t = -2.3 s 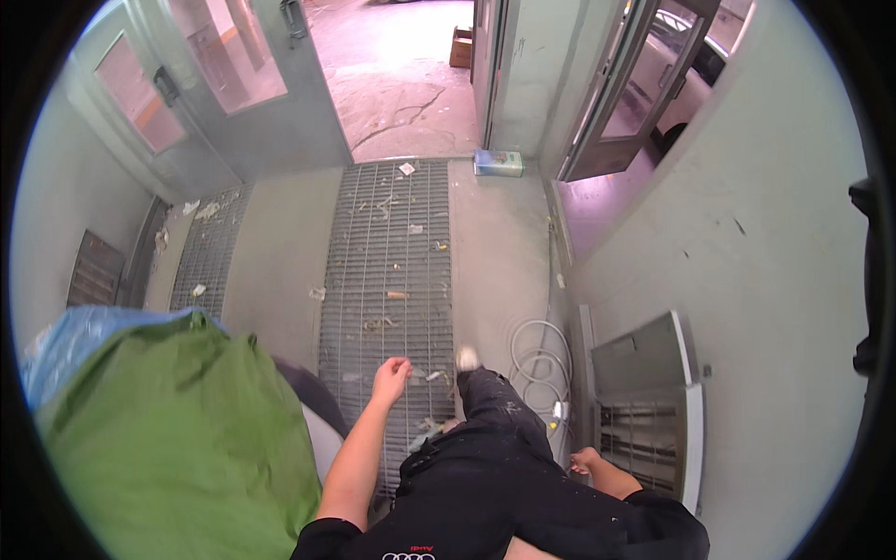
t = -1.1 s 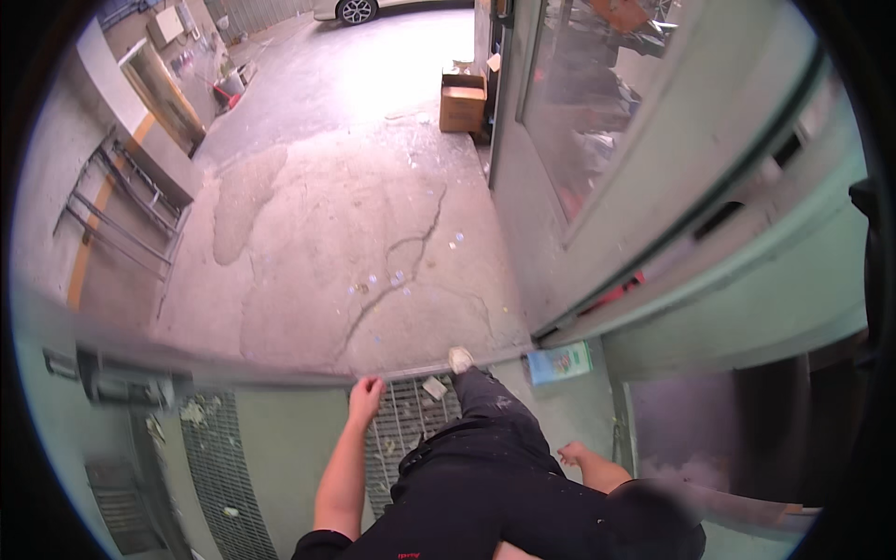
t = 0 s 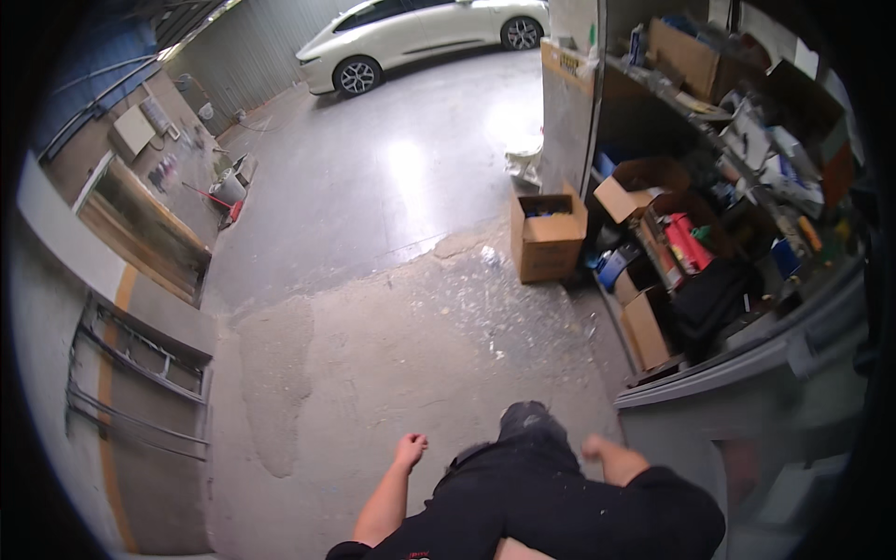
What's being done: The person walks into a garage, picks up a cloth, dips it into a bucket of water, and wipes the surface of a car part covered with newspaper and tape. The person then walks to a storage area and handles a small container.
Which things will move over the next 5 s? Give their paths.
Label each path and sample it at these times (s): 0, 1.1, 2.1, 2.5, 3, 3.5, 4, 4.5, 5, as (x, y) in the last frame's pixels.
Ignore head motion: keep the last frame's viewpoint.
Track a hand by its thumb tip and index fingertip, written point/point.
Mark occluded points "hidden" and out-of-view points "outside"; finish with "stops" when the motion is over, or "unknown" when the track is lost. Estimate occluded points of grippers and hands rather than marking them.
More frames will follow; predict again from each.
clear plastic bag: hidden hidden (557, 178) (557, 178) (561, 176) (568, 106) (489, 73) (412, 87) (353, 97)
small white lidded paint cup: hidden hidden hidden hidden hidden hidden hidden (410, 85) (357, 120)
left hand: (424, 435)/(426, 440) (395, 213)/(395, 218) (483, 102)/(481, 105) (512, 110)/(511, 111) (522, 103)/(521, 103) (549, 95)/(554, 95) (499, 82)/(501, 90) (417, 101)/(416, 109) (363, 109)/(363, 117)
right hand: (583, 451)/(586, 455) (488, 202)/(490, 206) (499, 113)/(502, 118) (539, 141)/(538, 145) (555, 173)/(554, 174) (552, 102)/(553, 103) (471, 48)/(473, 45) (402, 58)/(401, 59) (349, 65)/(348, 67)

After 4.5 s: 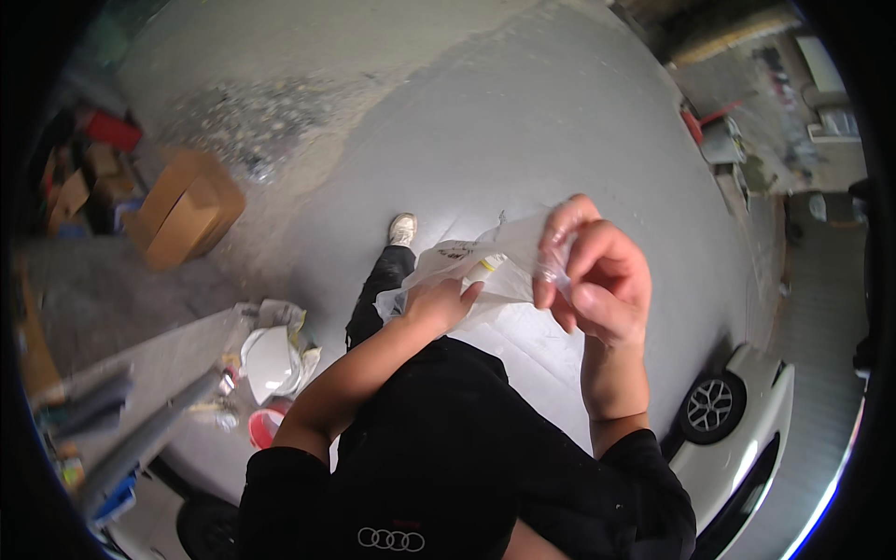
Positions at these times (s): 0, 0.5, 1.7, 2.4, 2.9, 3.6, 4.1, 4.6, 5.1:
clear plastic bag: (473, 269) (643, 132) (693, 33) (700, 21) (706, 18) (710, 12) outside outside outside
small white lidded paint cup: (483, 267) (594, 155) (663, 51) (675, 36) (681, 26) (705, 10) outside outside outside
left hand: (479, 289)/(462, 265) (606, 182)/(594, 179) (670, 58)/(668, 61) (678, 39)/(674, 39) (683, 29)/(681, 28) (701, 13)/(705, 11) outside outside outside
right hand: (574, 292)/(567, 275) (738, 111)/(730, 115) (738, 35)/(722, 25) (737, 21)/(723, 14) (737, 21)/(725, 14) (711, 12)/(711, 11) outside outside outside

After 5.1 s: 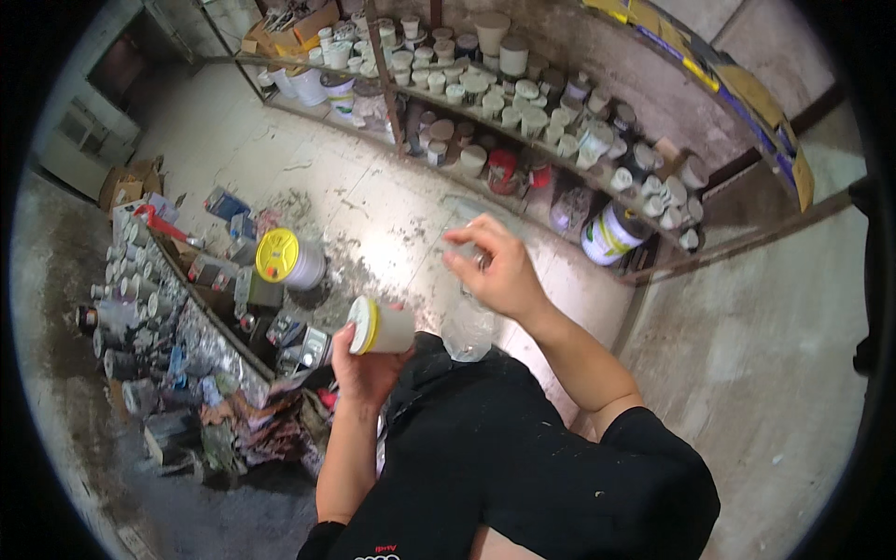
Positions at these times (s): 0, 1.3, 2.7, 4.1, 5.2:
clear plastic bag: (469, 315) (493, 81) (334, 97) stops
small white lidded paint cup: (381, 326) (295, 46) (211, 86) (160, 92) (116, 136)
yellow tape strip: (371, 325) (281, 49) (208, 89) (159, 82) (111, 125)
left hand: (348, 321)/(384, 302) (270, 55)/(304, 34) (199, 108)/(218, 93) (153, 93)/(162, 94) (113, 134)/(115, 141)
right hand: (451, 258)/(452, 241) (475, 43)/(485, 43) (211, 81)/(204, 71) (161, 73)/(158, 72) (114, 122)/(113, 121)

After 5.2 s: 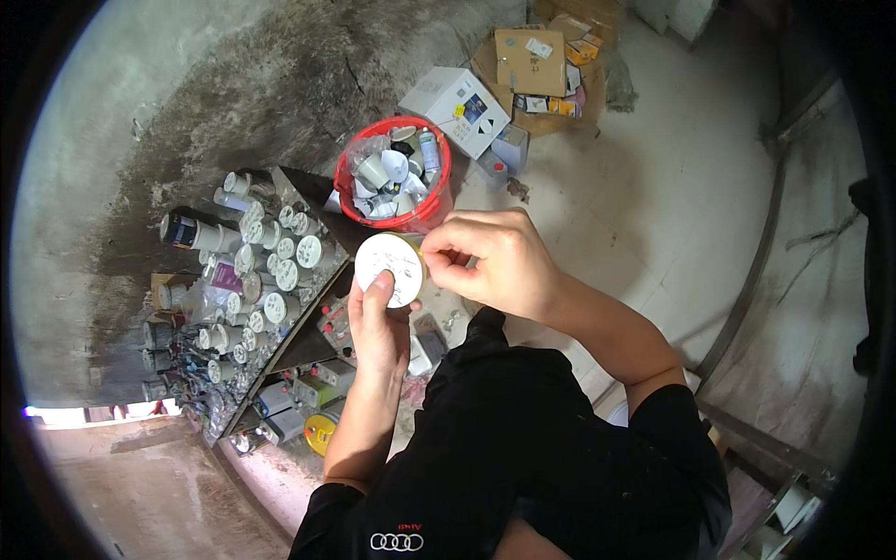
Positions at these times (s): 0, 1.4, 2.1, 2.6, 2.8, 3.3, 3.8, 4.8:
small white lidded paint cup: (388, 270) (398, 268) (411, 275) (438, 362) (456, 421) (448, 478) (421, 487) (356, 544)
yellow tape strip: (414, 241) (396, 151) (394, 166) (391, 126) (378, 128) (342, 137) (288, 250) hidden
left hand: (373, 274)/(387, 252) (393, 260)/(397, 271) (404, 265)/(413, 280) (427, 359)/(435, 361) (445, 420)/(453, 416) (437, 481)/(446, 475) (410, 489)/(420, 483) (348, 544)/(356, 541)
right hand: (436, 251)/(436, 245) (399, 145)/(398, 148) (396, 141)/(398, 137) (380, 108)/(382, 104) (357, 84)/(363, 80) (324, 98)/(331, 86) (265, 236)/(269, 241) outside

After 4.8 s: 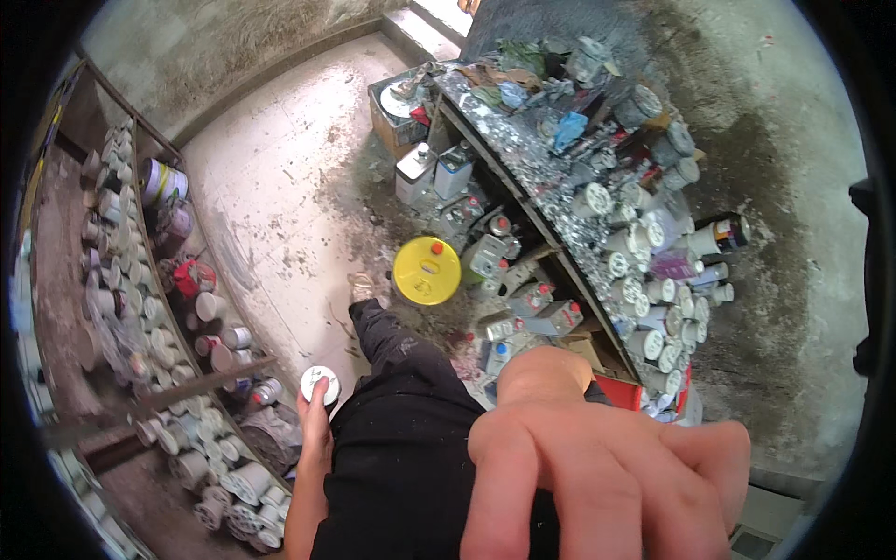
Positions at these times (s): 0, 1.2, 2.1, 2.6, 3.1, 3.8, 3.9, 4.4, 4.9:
small white lidded paint cup: (319, 385) (544, 154) stops
paint spray gun with gray cup: (588, 67) (588, 67) (509, 24) (505, 20) (518, 33) (519, 41) (528, 59) (542, 91) (542, 91)
small pale blue rag: (512, 95) (512, 95) (512, 95) (513, 105) (498, 73) (486, 106) stops
left hand: (320, 378)/(315, 373) (530, 123)/(525, 102) (467, 63)/(460, 69) (466, 55)/(462, 63) (483, 62)/(483, 73) (491, 64)/(487, 69) (501, 78)/(496, 84) (511, 92)/(513, 86) (536, 136)/(537, 139)
right hand: (728, 513)/(674, 552) (525, 159)/(553, 166) (467, 106)/(483, 117) (498, 104)/(497, 112) (504, 73)/(500, 73) (514, 111)/(525, 112) (532, 127)/(541, 127) (553, 204)/(560, 208) (503, 210)/(506, 211)

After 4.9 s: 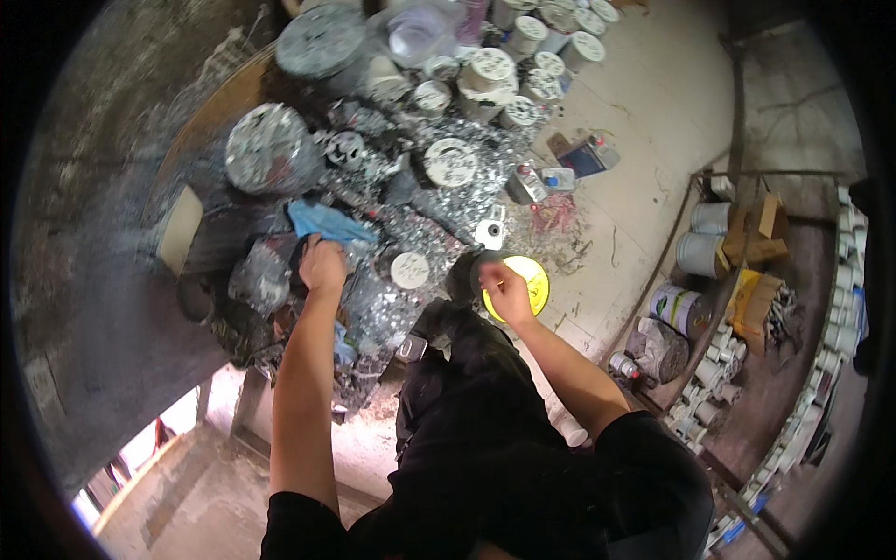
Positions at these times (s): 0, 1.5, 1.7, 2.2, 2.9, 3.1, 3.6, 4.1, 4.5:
paint spray gun with gray cup: (266, 280) (266, 280) (266, 280) (283, 277) (257, 380) (246, 401) (225, 421) (212, 432) (206, 441)
round metal spray gun air cap: hidden (310, 402) (316, 399) (378, 320) (292, 401) (280, 424) (269, 466) (249, 463) (251, 488)
left hand: (336, 254)/(338, 250) (280, 411)/(274, 395) (287, 410)/(271, 394) (329, 321)/(322, 327) (319, 412)/(328, 409) (315, 431)/(323, 428) (302, 452)/(313, 453) (287, 458)/(291, 457) (284, 475)/(288, 469)
right hand: (486, 276)/(481, 269) (328, 415)/(301, 389) (332, 411)/(310, 387) (369, 330)/(369, 311) (308, 409)/(280, 392) (301, 427)/(267, 420) (280, 465)/(255, 463) (269, 471)/(233, 449) (275, 497)/(236, 477)

